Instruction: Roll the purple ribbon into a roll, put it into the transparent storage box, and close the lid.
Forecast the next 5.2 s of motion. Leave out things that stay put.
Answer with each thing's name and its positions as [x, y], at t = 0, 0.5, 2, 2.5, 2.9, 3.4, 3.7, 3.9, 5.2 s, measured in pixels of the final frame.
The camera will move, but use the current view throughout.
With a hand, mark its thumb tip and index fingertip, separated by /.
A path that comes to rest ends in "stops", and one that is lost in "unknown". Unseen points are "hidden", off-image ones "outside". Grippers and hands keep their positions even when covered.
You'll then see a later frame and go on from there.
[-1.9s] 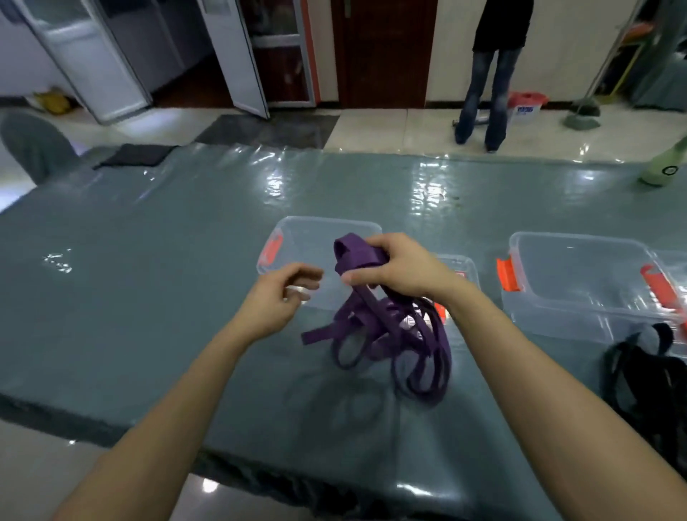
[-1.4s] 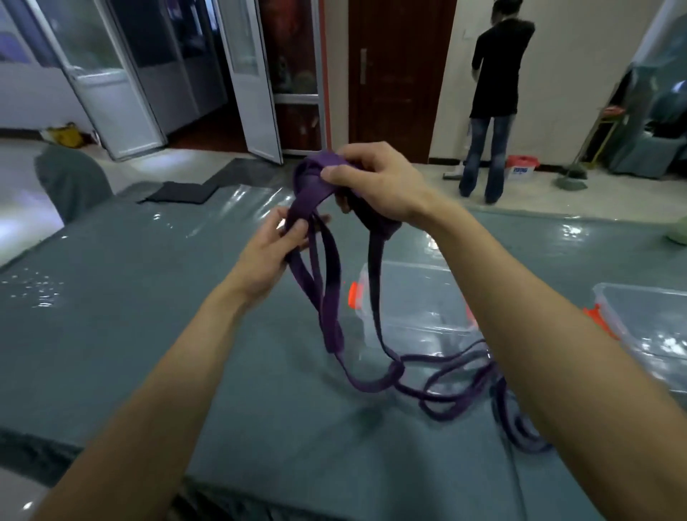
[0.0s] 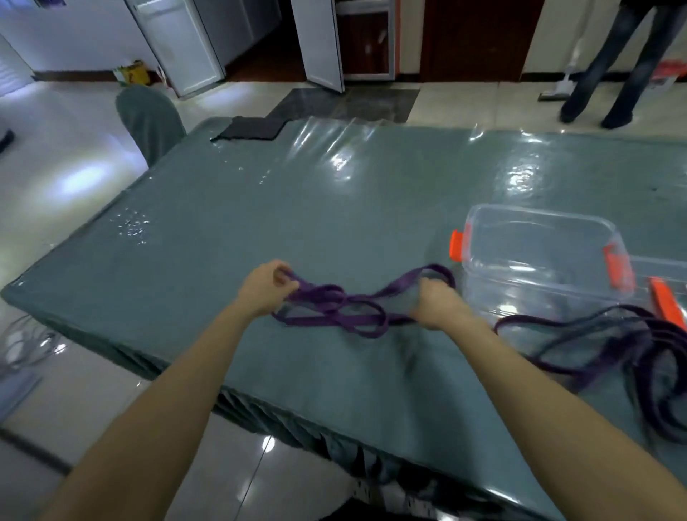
purple ribbon: [349, 304] [350, 292] [337, 292] [334, 279] [345, 237] outside outside [242, 4] [388, 230]
left hand: [297, 288]/[289, 275] [292, 301]/[278, 289] [326, 331]/[325, 312] [317, 309]/[323, 304] [359, 183]/[343, 128] outside outside outside [416, 161]/[426, 156]
right hand: [413, 310]/[423, 295] [374, 335]/[388, 335] [384, 293]/[389, 271] [390, 251]/[394, 248] [410, 96]/[400, 91] outside outside outside [412, 194]/[429, 185]

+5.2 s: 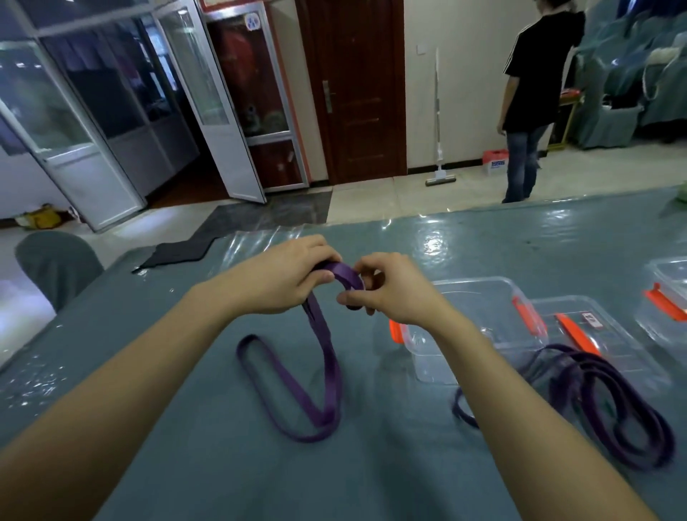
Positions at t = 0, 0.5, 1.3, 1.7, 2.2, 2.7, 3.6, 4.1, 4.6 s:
purple ribbon: [324, 338] [348, 344] [379, 326] [371, 326] [365, 323] [361, 258] [361, 237] [343, 207] [293, 182]
left hand: [333, 271]/[342, 264] [353, 304]/[355, 290] [370, 304]/[373, 280] [363, 305]/[368, 287] [360, 307]/[367, 281] [361, 247]/[362, 224] [362, 230]/[365, 205] [340, 192]/[342, 193] [291, 171]/[293, 164]
right hand: [338, 299]/[351, 288] [373, 325]/[380, 304] [396, 302]/[402, 283] [381, 318]/[383, 301] [374, 313]/[376, 291] [374, 242]/[368, 225] [370, 220]/[373, 203] [361, 191]/[355, 185] [302, 173]/[304, 171]

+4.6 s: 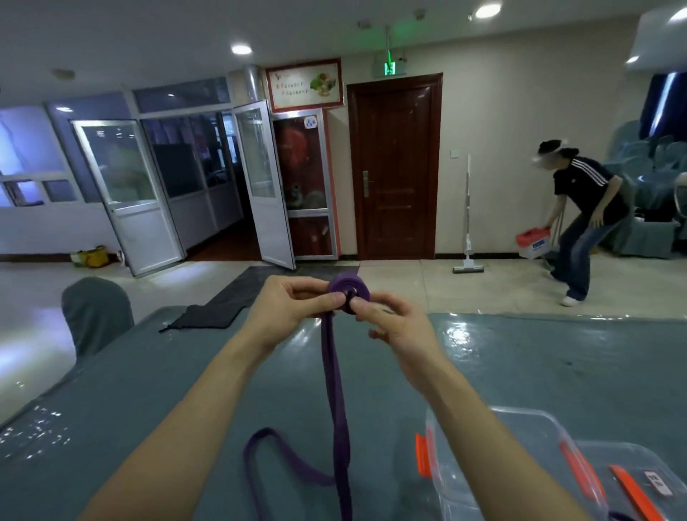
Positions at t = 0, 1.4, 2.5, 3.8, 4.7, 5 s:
purple ribbon: [341, 306] [287, 273] [291, 263] [297, 289] [319, 333] [339, 332]
left hand: [343, 299]/[343, 287] [284, 278]/[289, 264] [282, 265]/[287, 254] [286, 291]/[290, 278] [313, 332]/[318, 319] [340, 332]/[344, 317]
right hand: [352, 302]/[352, 294] [295, 278]/[303, 262] [296, 266]/[299, 264] [299, 291]/[307, 287] [316, 322]/[331, 318] [341, 330]/[352, 315]

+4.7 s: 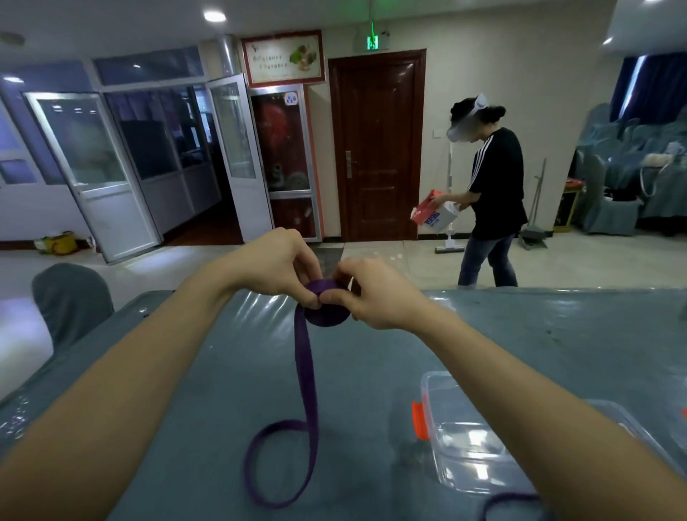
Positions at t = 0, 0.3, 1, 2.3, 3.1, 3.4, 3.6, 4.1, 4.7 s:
purple ribbon: [324, 305] [344, 304] [378, 316] [383, 389] [414, 362] [388, 415] [381, 410] [407, 376] [413, 365]
left hand: [318, 305]/[323, 292] [346, 303]/[349, 289] [381, 320]/[373, 297] [382, 394]/[380, 375] [400, 373]/[397, 356] [382, 416]/[379, 401] [376, 410]/[372, 392] [391, 388]/[395, 356] [392, 383]/[397, 356]
right hand: [322, 295]/[335, 290] [347, 302]/[356, 287] [382, 307]/[384, 295] [388, 396]/[394, 378] [424, 378]/[424, 359] [390, 408]/[398, 392] [385, 403]/[393, 387] [421, 381]/[427, 374] [433, 380]/[431, 371]

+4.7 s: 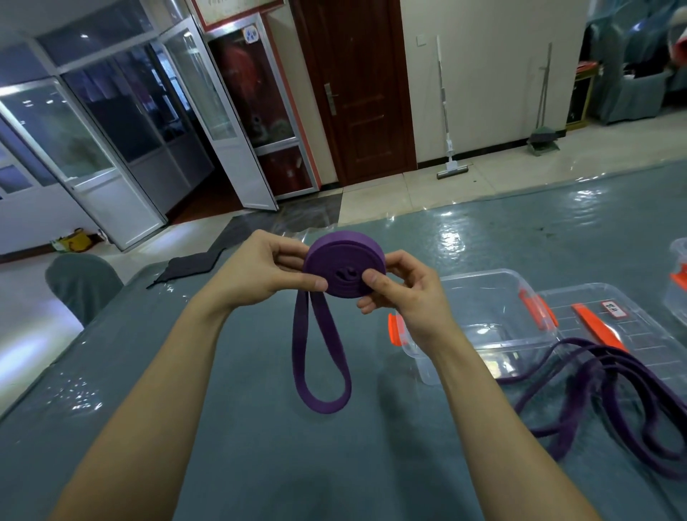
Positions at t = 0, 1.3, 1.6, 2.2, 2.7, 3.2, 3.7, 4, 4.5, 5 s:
purple ribbon: [345, 266] [354, 268] [327, 300] [318, 322] [366, 296] [368, 295] [370, 299] [344, 321] [346, 310] [327, 335]
left hand: [321, 286]/[328, 261] [331, 282]/[331, 260] [320, 298]/[320, 284] [318, 313]/[321, 301] [313, 360]/[313, 345] [333, 353]/[335, 353] [250, 336]/[273, 346] [288, 318]/[291, 316] [332, 316]/[333, 298] [319, 334]/[324, 318]
right hand: [365, 277]/[370, 271] [364, 277]/[361, 267] [334, 340]/[354, 247] [326, 342]/[321, 287] [365, 318]/[387, 264] [367, 316]/[389, 263] [369, 324]/[385, 269] [351, 339]/[352, 285] [351, 334]/[353, 279] [329, 353]/[336, 315]

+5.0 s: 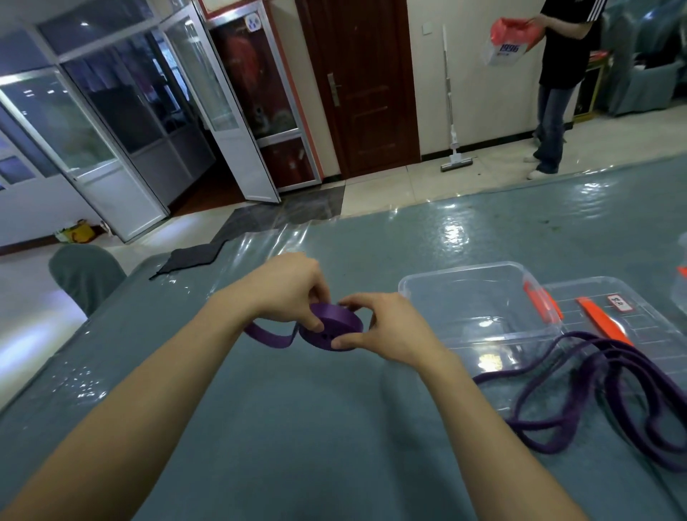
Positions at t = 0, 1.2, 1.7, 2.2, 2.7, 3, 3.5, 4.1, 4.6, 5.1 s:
purple ribbon: [330, 325] [329, 321] [325, 327] [327, 325] [347, 298] [352, 285] [353, 277] [294, 333] [358, 327] [464, 292]
left hand: [322, 325]/[326, 309] [327, 328]/[326, 313] [323, 333]/[322, 313] [326, 330]/[324, 309] [317, 266]/[321, 257] [321, 258]/[313, 254] [333, 283]/[324, 246] [279, 331]/[283, 285] [342, 326]/[341, 287] [431, 272]/[448, 269]
right hand: [332, 344]/[339, 306] [331, 337]/[340, 309] [325, 333]/[332, 320] [325, 336]/[335, 320] [354, 305]/[354, 297] [361, 289]/[359, 290] [362, 288]/[354, 285] [303, 306]/[305, 311] [344, 369]/[384, 287] [459, 316]/[479, 273]

